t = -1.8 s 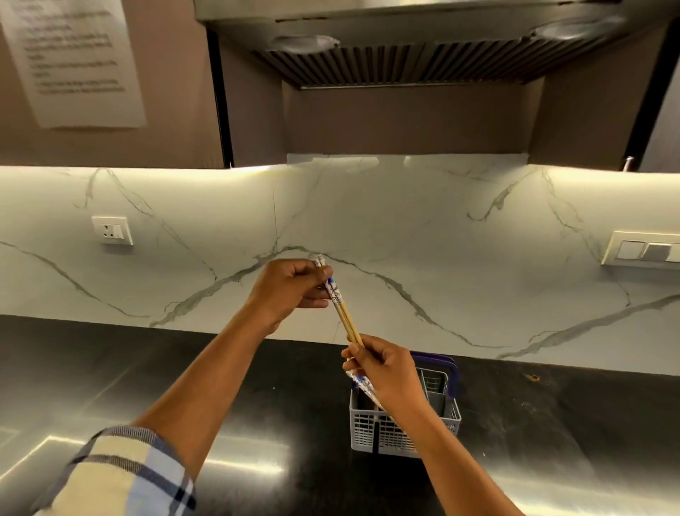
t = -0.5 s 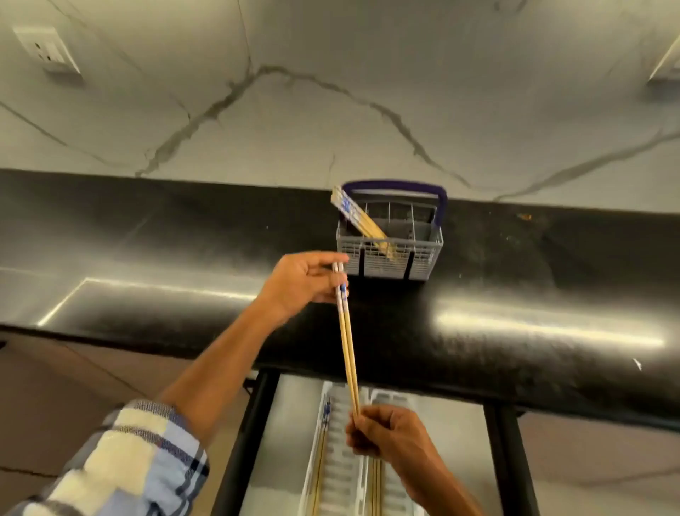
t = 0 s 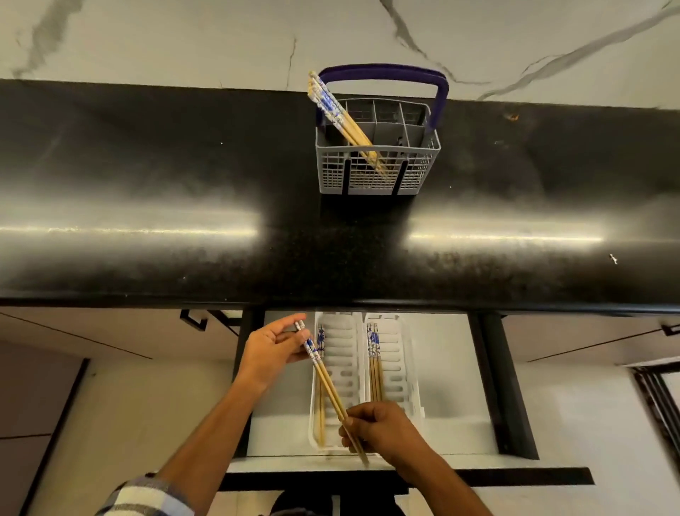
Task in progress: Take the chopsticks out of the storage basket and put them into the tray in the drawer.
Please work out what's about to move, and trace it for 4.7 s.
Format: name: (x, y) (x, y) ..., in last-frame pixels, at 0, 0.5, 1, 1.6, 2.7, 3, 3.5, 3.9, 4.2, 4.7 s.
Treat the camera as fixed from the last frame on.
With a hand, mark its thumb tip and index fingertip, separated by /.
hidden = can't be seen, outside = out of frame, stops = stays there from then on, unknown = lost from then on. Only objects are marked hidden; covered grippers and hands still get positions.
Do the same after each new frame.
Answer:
pair of wooden chopsticks with blue-white tops: (331, 392) (331, 378) (332, 387) (328, 401) (324, 416) (325, 415) hidden hidden hidden hidden
left hand: (304, 336)/(302, 319) (315, 322)/(315, 319) (332, 337)/(329, 325) (316, 327)/(313, 323) (313, 340)/(314, 338) (314, 341)/(313, 338) (287, 203)/(294, 198) (325, 110)/(330, 110) (334, 118)/(333, 120) (338, 110)/(341, 116)
right hand: (347, 422)/(340, 424) (337, 395)/(330, 396) (335, 411)/(322, 413) (333, 430)/(323, 436) (330, 430)/(335, 417) (333, 433)/(336, 425) (363, 206)/(365, 212) (343, 110)/(341, 114) stops

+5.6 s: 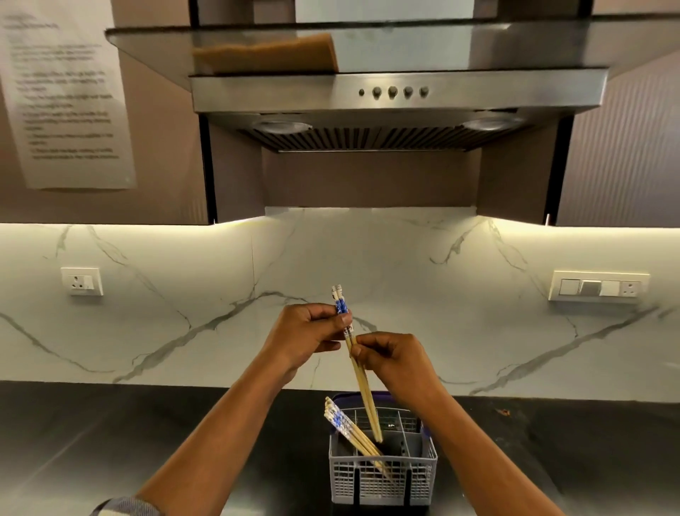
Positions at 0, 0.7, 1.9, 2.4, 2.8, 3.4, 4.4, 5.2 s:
pair of wooden chopsticks with blue-white tops: (358, 367) (361, 453) outside outside outside outside hidden hidden
left hand: (349, 318)/(352, 314) (363, 382)/(367, 377) outside outside outside outside outside (336, 422)/(341, 428)
right hand: (357, 347)/(349, 345) (373, 484)/(363, 483) outside outside outside outside outside (356, 489)/(353, 469)

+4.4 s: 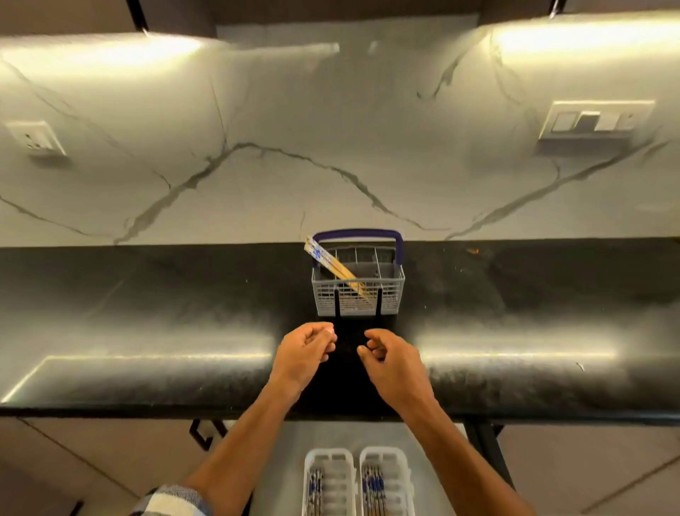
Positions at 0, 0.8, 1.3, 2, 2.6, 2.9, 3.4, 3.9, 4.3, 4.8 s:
pair of wooden chopsticks with blue-white tops: hidden (332, 262) (318, 248) (322, 109) (339, 195) (322, 296) (309, 414) outside outside outside
left hand: (329, 334)/(336, 334) (316, 255)/(321, 260) (302, 237)/(304, 239) (304, 40)/(307, 52) (330, 128)/(333, 135) (324, 241)/(327, 245) (318, 356)/(322, 361) (328, 462)/(330, 470) (324, 464)/(326, 469) (300, 442)/(305, 448)
right hand: (362, 354)/(367, 337) (331, 297)/(329, 285) (338, 286)/(338, 275) (338, 181)/(328, 175) (345, 253)/(336, 254) (334, 337)/(326, 338) (328, 462)/(320, 466) (325, 508)/outside (328, 515)/outside (330, 502)/(331, 508)

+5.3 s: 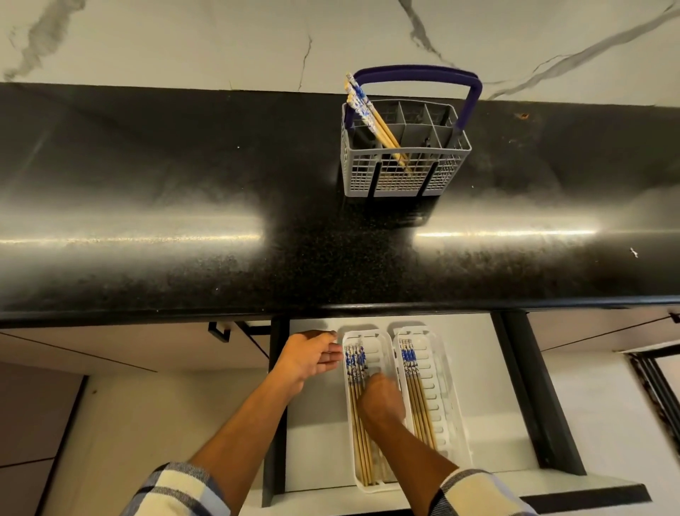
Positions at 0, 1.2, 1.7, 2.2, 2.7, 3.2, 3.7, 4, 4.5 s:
pair of wooden chopsticks with blue-white tops: hidden hidden hidden hidden (400, 122) outside (515, 24) (535, 217) (470, 354)
left hand: (336, 335)/(340, 340) (361, 282)/(372, 289) (370, 89)/(377, 96) (358, 51)/(374, 70) (361, 107)/(368, 111) outside outside (563, 103)/(549, 113) (470, 286)/(462, 288)
right hand: (370, 385)/(372, 383) (383, 304)/(377, 307) (435, 111)/(427, 102) (447, 17)/outside (423, 75)/(422, 59) (463, 19)/(450, 10) (509, 108)/(486, 113) (539, 201)/(516, 201) (468, 335)/(457, 338)

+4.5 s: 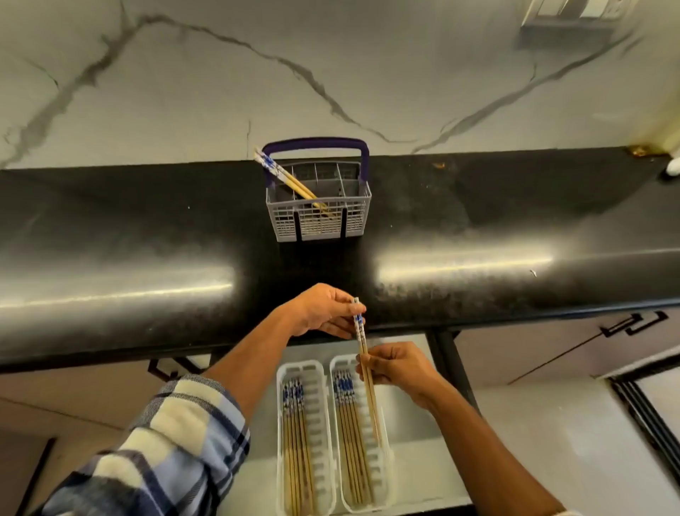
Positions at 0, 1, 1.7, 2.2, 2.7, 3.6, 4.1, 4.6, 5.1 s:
pair of wooden chopsticks with blue-white tops: (368, 372) (364, 441) (362, 439) (364, 439) (369, 439) (366, 437) hidden hidden hidden
pair of wooden chopsticks with blue-white tops: hidden hidden hidden hidden hidden hidden hidden (290, 182) (272, 157)
left hand: (362, 310)/(362, 313) (316, 370)/(317, 368) (299, 371)/(301, 369) (302, 374)/(304, 371) (305, 374)/(306, 371) (303, 362)/(305, 363) (265, 197)/(272, 201) (265, 165)/(267, 169) (233, 110)/(235, 113)
right hand: (365, 355)/(358, 358) (358, 408)/(360, 409) (355, 415)/(357, 416) (351, 408)/(358, 404) (352, 414)/(357, 410) (342, 399)/(346, 396) (312, 202)/(310, 203) (287, 180)/(290, 180) (287, 160)/(287, 154)

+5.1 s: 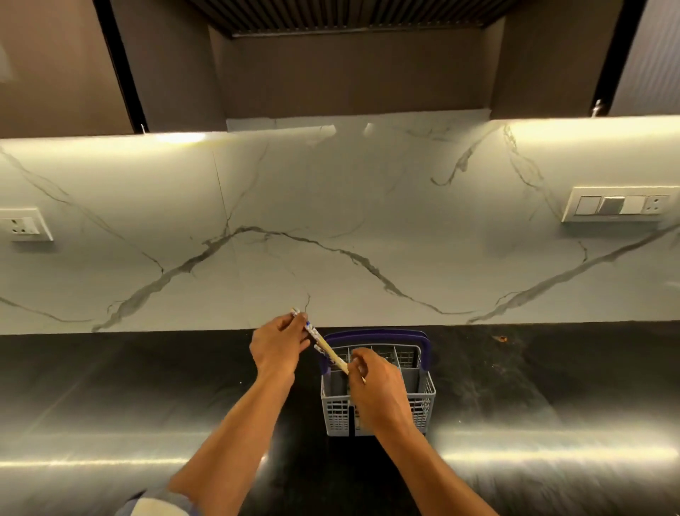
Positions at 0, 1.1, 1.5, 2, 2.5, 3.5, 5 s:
pair of wooden chopsticks with blue-white tops: (334, 356) outside outside outside outside outside hidden
left hand: (302, 313)/(303, 315) outside outside outside outside outside (314, 372)/(321, 371)
right hand: (349, 361)/(348, 351) outside outside outside outside outside (359, 377)/(360, 376)

